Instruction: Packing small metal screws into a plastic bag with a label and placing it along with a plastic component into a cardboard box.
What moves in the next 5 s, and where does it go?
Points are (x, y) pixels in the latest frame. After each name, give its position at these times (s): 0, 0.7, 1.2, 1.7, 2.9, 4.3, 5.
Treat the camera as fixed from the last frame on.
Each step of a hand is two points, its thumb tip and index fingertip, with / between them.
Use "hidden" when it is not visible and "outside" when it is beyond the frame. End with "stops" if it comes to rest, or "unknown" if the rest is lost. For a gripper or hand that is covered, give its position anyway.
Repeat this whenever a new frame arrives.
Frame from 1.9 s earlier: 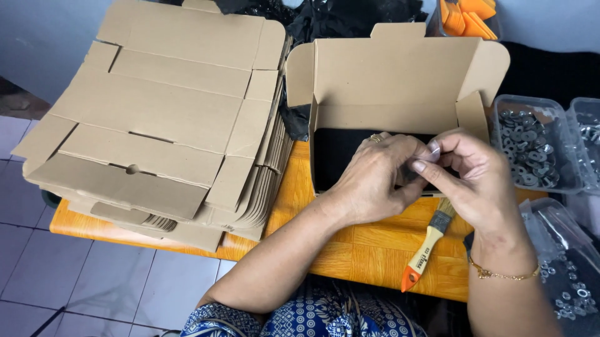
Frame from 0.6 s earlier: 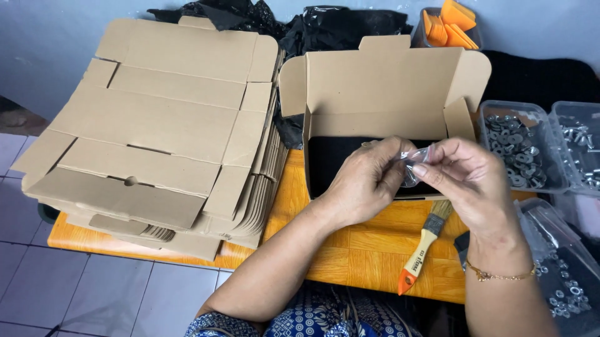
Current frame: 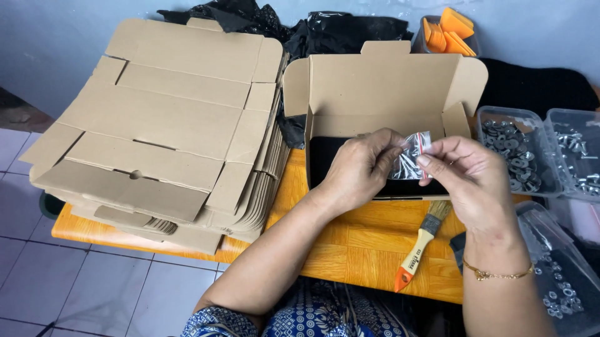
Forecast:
small clear zip bag: (410, 156) (387, 125) (368, 122) (371, 124) (367, 126) (371, 127) (368, 131)
left hand: (398, 151)/(404, 148) (396, 152)/(385, 102) (384, 151)/(364, 102) (386, 148)/(366, 108) (380, 135)/(365, 105) (373, 141)/(360, 125) (382, 143)/(359, 124)
right hand: (418, 164)/(420, 152) (391, 131)/(396, 132) (376, 119)/(380, 117) (381, 121)/(385, 121) (377, 129)/(374, 126) (366, 131)/(368, 119) (380, 131)/(380, 130)

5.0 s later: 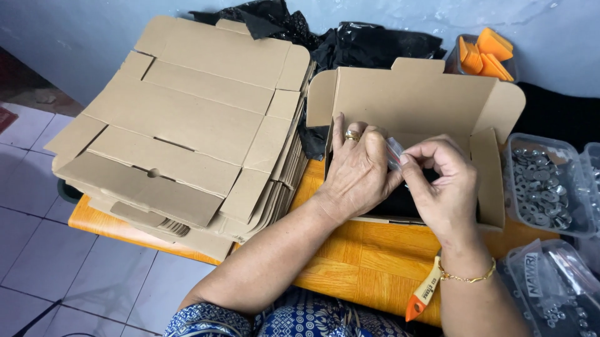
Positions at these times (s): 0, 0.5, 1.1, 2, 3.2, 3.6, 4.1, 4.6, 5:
small clear zip bag: (394, 153) (398, 158) (417, 147) (401, 134) (408, 129) (380, 136) (405, 143) (400, 153) (401, 153)
left hand: (407, 166)/(385, 143) (414, 169)/(393, 145) (425, 181)/(398, 124) (403, 146)/(395, 157) (392, 147)/(399, 148) (400, 147)/(395, 153) (399, 152)/(388, 154) (395, 171)/(392, 145) (399, 175)/(390, 152)
right hand: (407, 153)/(407, 153) (407, 157)/(410, 160) (425, 149)/(427, 150) (407, 153)/(409, 153) (399, 156)/(404, 149) (393, 161)/(397, 154) (419, 146)/(413, 141) (408, 154)/(405, 150) (398, 157)/(393, 159)

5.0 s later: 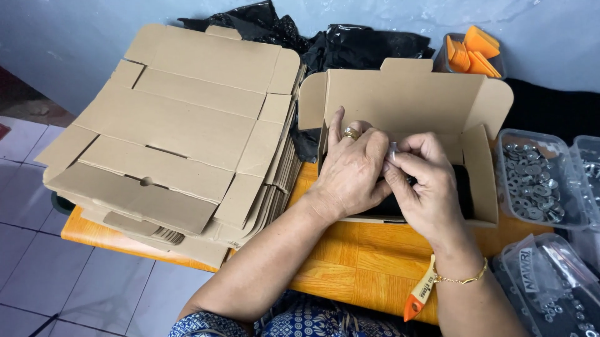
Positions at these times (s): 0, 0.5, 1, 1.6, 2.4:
left hand: (391, 176)/(381, 154) (377, 153)/(370, 140) (380, 154)/(373, 142) (383, 162)/(378, 150) (397, 165)/(377, 152)
right hand: (388, 159)/(384, 161) (429, 143)/(424, 132) (413, 172)/(409, 167) (401, 189)/(402, 178) (395, 161)/(393, 148)

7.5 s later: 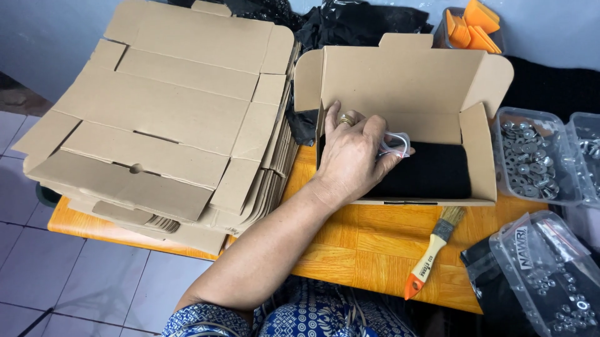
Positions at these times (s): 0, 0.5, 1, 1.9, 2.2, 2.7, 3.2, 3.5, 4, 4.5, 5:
small clear zip bag: (395, 145) (395, 146) (398, 146) (401, 151) (401, 152) (403, 153) (404, 154) (403, 152) (394, 151) (391, 152) (400, 139)
white NAWRI label: hidden hidden (567, 224) (448, 163) (451, 155) (460, 162) (444, 152) (422, 159) (399, 146) (391, 151) (392, 141)
left hand: (399, 158)/(382, 139) (399, 157)/(382, 142) (410, 153)/(380, 143) (412, 155)/(383, 140) (411, 155)/(383, 143) (410, 157)/(385, 144) (413, 159)/(384, 142) (407, 160)/(385, 142) (406, 154)/(385, 141) (409, 154)/(383, 145) (413, 154)/(403, 137)

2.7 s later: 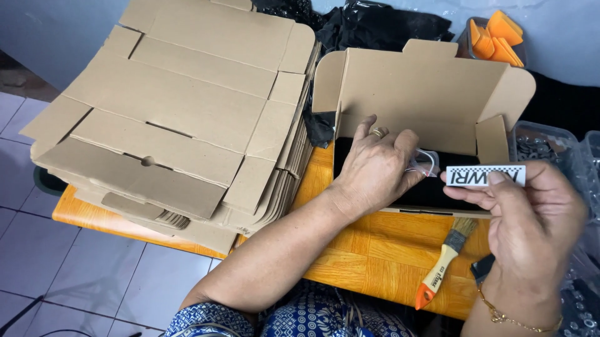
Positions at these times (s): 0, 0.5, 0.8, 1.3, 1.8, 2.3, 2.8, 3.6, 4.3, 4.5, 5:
small clear zip bag: (424, 163) (424, 164) (423, 162) (415, 161) (413, 161) (424, 149) (443, 163) (419, 153) (419, 159) (416, 163) (420, 168)
white NAWRI label: (485, 176) (471, 165) (447, 171) (424, 156) (413, 160) (416, 150) (434, 155) (408, 160) (409, 165) (408, 168) (414, 170)
left hand: (431, 167)/(405, 153) (433, 169)/(405, 151) (425, 170)/(405, 151) (426, 164)/(405, 150) (429, 164)/(403, 153) (437, 166)/(426, 147) (428, 185)/(430, 175) (422, 142)/(419, 146) (426, 148)/(412, 157) (425, 150)/(419, 151) (427, 149)/(429, 147)
right hand: (494, 176)/(492, 178) (471, 167)/(462, 146) (445, 170)/(454, 134) (424, 156)/(418, 146) (422, 157)/(423, 153) (449, 151)/(449, 152) (468, 149)/(469, 144) (436, 149)/(441, 136) (431, 157)/(433, 150) (431, 155)/(431, 154) (433, 155)/(432, 161)

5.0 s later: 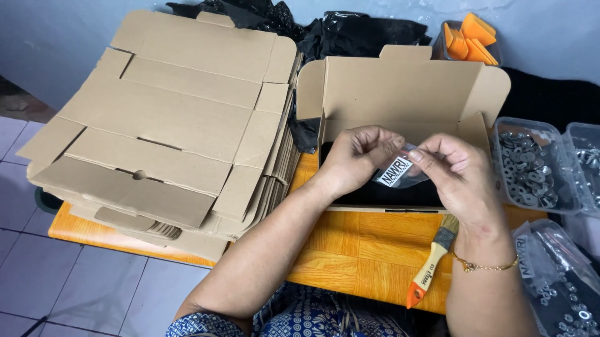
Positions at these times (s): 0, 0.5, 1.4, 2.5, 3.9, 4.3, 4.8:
small clear zip bag: (400, 168) (404, 174) (411, 165) (390, 151) (393, 148) (392, 160) (395, 165)
white NAWRI label: (395, 170) (397, 176) (408, 158) (386, 145) (391, 142) (390, 153) (391, 157)
left hand: (405, 149)/(407, 147) (407, 163)/(404, 168) (400, 172)/(398, 157) (367, 146)/(375, 144) (362, 160)/(372, 150) (365, 158)/(375, 151) (375, 174)/(383, 167)
right hand: (412, 155)/(411, 160) (410, 156)/(411, 162) (429, 146)/(430, 139) (404, 145)/(395, 142) (410, 141)/(398, 137) (412, 155)/(403, 154) (403, 168)/(401, 158)

